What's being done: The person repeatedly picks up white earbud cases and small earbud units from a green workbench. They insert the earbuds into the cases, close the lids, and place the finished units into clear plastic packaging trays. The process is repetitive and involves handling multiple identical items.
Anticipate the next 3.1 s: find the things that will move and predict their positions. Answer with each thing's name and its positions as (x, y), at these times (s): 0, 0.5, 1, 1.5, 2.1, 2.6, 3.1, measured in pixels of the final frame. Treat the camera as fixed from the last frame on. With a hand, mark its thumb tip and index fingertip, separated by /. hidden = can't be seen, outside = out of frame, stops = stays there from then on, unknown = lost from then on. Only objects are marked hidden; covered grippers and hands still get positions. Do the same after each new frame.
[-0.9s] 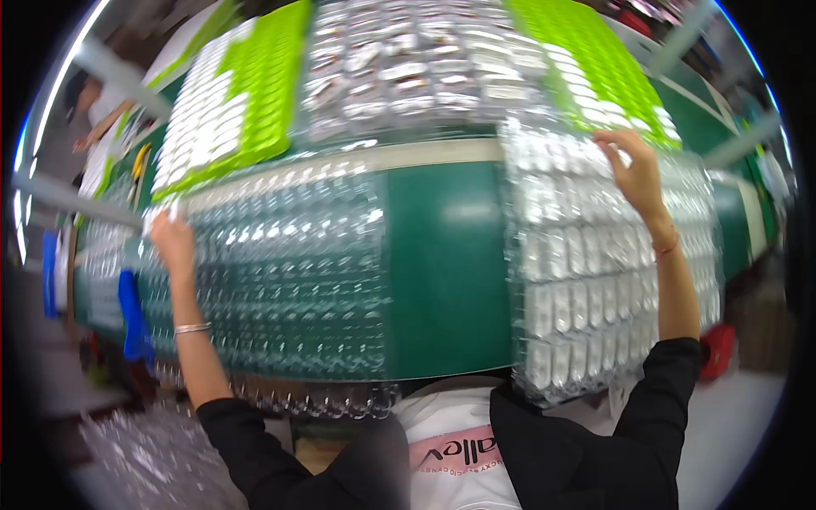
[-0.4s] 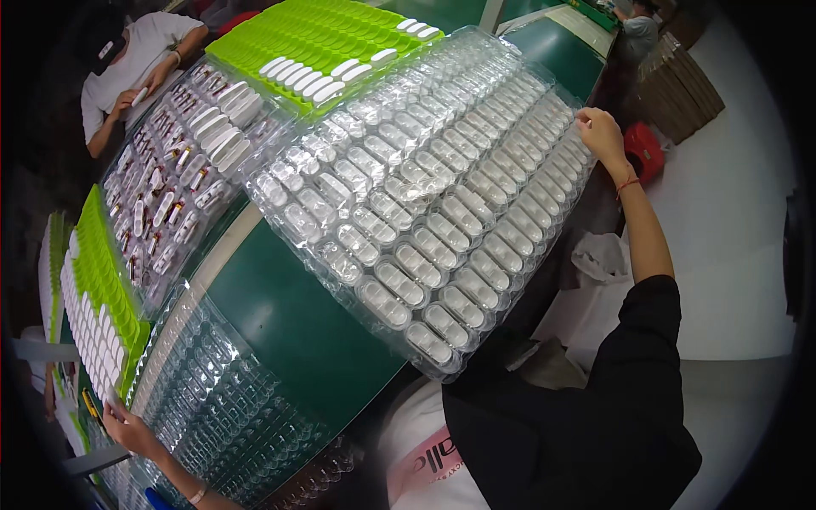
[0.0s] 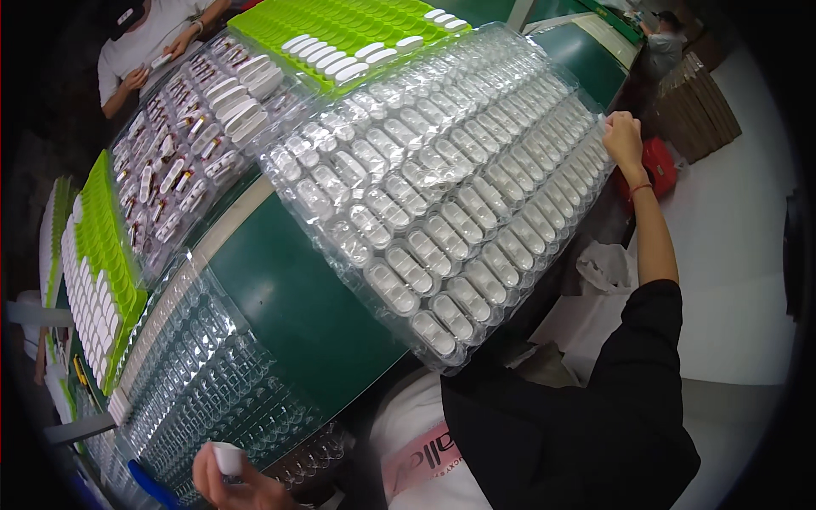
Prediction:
white earbud case shell: (228, 459) (328, 365) (309, 364) (319, 358) (316, 362) (313, 364) (321, 363)
white oval case lid: (606, 122) (347, 279) (318, 328) stops
left hand: (227, 454)/(206, 455) (338, 378)/(312, 355) (310, 377)/(287, 352) (321, 372)/(288, 345) (323, 375)/(286, 350) stops
right hand: (606, 125)/(606, 122) (340, 263)/(343, 277) (338, 336)/(308, 332) stops

